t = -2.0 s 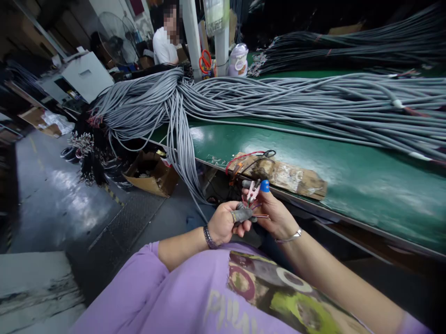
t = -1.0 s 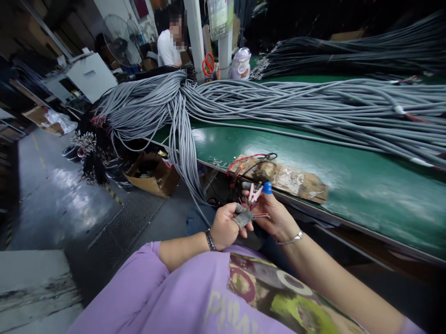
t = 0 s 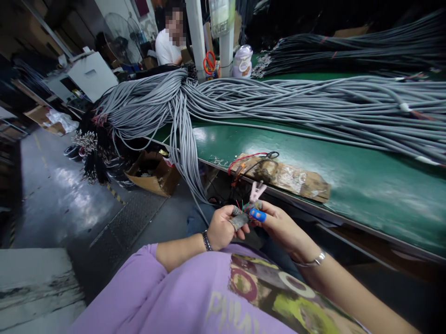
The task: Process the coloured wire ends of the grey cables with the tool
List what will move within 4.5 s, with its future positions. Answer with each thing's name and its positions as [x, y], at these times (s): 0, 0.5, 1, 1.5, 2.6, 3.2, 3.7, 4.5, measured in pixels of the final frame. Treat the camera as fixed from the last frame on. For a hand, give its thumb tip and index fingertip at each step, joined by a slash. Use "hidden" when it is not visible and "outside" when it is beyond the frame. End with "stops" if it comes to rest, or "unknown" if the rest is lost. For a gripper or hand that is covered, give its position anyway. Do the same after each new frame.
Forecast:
grey cable with coloured wire ends: [244, 213] [244, 215] [243, 215] [243, 212] [245, 213] [246, 225] [251, 226] [244, 218]
left hand: [249, 217]/[244, 222] [252, 217]/[245, 226] [251, 216]/[246, 228] [245, 209]/[241, 220] [250, 211]/[246, 222] [263, 234]/[252, 236] [263, 232]/[253, 234] [253, 218]/[248, 225]
right hand: [251, 212]/[248, 212] [249, 214]/[249, 216] [250, 214]/[247, 213] [254, 210]/[249, 212] [275, 188]/[252, 201] [248, 222]/[255, 225] [256, 223]/[262, 226] [262, 200]/[265, 206]

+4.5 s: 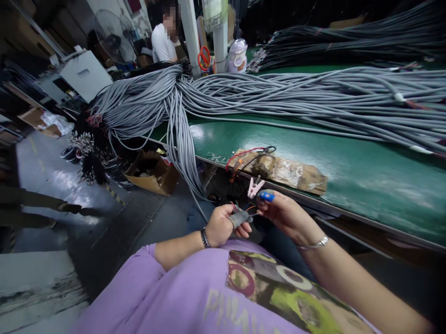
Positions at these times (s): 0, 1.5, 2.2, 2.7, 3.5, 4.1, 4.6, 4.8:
grey cable with coloured wire ends: [242, 213] [245, 205] [243, 208] [246, 205] [243, 205] [243, 204] [245, 210] [245, 210]
left hand: [251, 213]/[247, 221] [255, 203]/[251, 211] [251, 206]/[249, 215] [255, 202]/[253, 210] [248, 202]/[248, 210] [246, 208]/[242, 214] [252, 199]/[250, 208] [251, 199]/[250, 209]
right hand: [259, 195]/[263, 201] [261, 176]/[244, 192] [260, 180]/[250, 188] [264, 179]/[247, 191] [260, 179]/[249, 185] stops

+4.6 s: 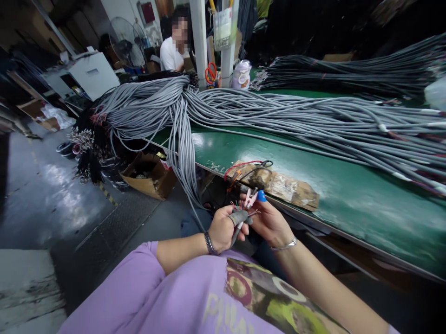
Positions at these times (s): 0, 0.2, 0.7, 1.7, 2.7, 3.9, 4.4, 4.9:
grey cable with coloured wire ends: [240, 220] [240, 220] [241, 221] [235, 224] [232, 222] stops
left hand: [248, 209]/[246, 218] [248, 210]/[245, 219] [248, 211]/[246, 219] [244, 221]/[240, 226] [239, 217]/[236, 224] [239, 217]/[235, 224] [236, 213]/[232, 220] [240, 217]/[235, 224]
right hand: [257, 191]/[246, 196] [257, 191]/[245, 196] [258, 191]/[245, 195] [248, 216]/[244, 220] [238, 214]/[244, 220] [237, 214]/[242, 221] [239, 219]/[244, 225] [238, 215]/[242, 221]

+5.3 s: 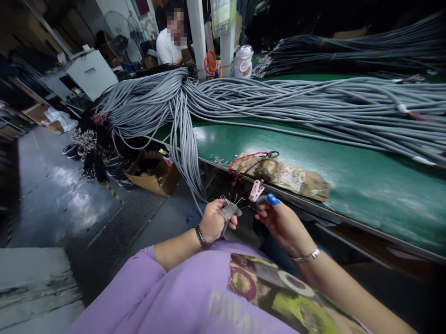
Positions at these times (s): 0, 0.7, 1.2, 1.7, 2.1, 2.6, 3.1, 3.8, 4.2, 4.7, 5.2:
grey cable with coloured wire ends: [231, 208] [244, 207] [243, 211] [243, 208] [244, 209] [244, 215] [241, 212] [247, 210] [247, 208] [243, 209] [244, 204]
left hand: [238, 205]/[237, 213] [254, 209]/[252, 215] [254, 211]/[251, 220] [253, 205]/[252, 214] [255, 206]/[252, 214] [260, 221]/[250, 224] [251, 211]/[247, 220] [262, 212]/[259, 218] [261, 206]/[258, 215] [256, 211]/[252, 218] [249, 208]/[247, 212]
right hand: [268, 195]/[263, 204] [265, 180]/[249, 190] [269, 182]/[254, 191] [267, 182]/[249, 190] [269, 179]/[252, 191] [254, 212]/[253, 216] [252, 211]/[254, 216] [267, 182]/[249, 194] [266, 182]/[248, 191] [263, 184]/[253, 189] [261, 184]/[252, 192]

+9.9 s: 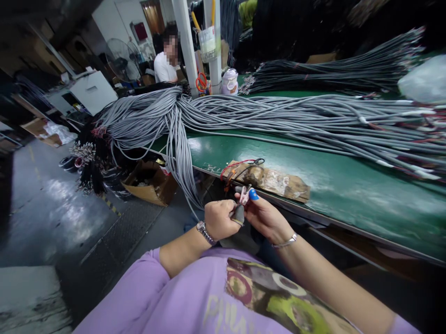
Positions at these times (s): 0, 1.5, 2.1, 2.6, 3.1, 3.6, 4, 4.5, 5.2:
grey cable with coloured wire ends: [235, 208] [230, 211] [236, 218] [235, 210] [237, 210] [232, 215] [234, 215] [233, 211] [231, 216]
left hand: [238, 209]/[233, 217] [239, 211]/[233, 217] [247, 222]/[240, 230] [246, 211]/[242, 218] [248, 211]/[243, 215] [242, 217]/[236, 222] [245, 220]/[242, 217] [246, 216]/[243, 213] [244, 224]/[240, 220]
right hand: [250, 191]/[242, 192] [249, 208]/[242, 209] [242, 210]/[243, 215] [252, 191]/[244, 202] [253, 186]/[240, 194] [251, 207]/[244, 214] [243, 210]/[246, 216] [254, 186]/[240, 195] [257, 188]/[243, 197]

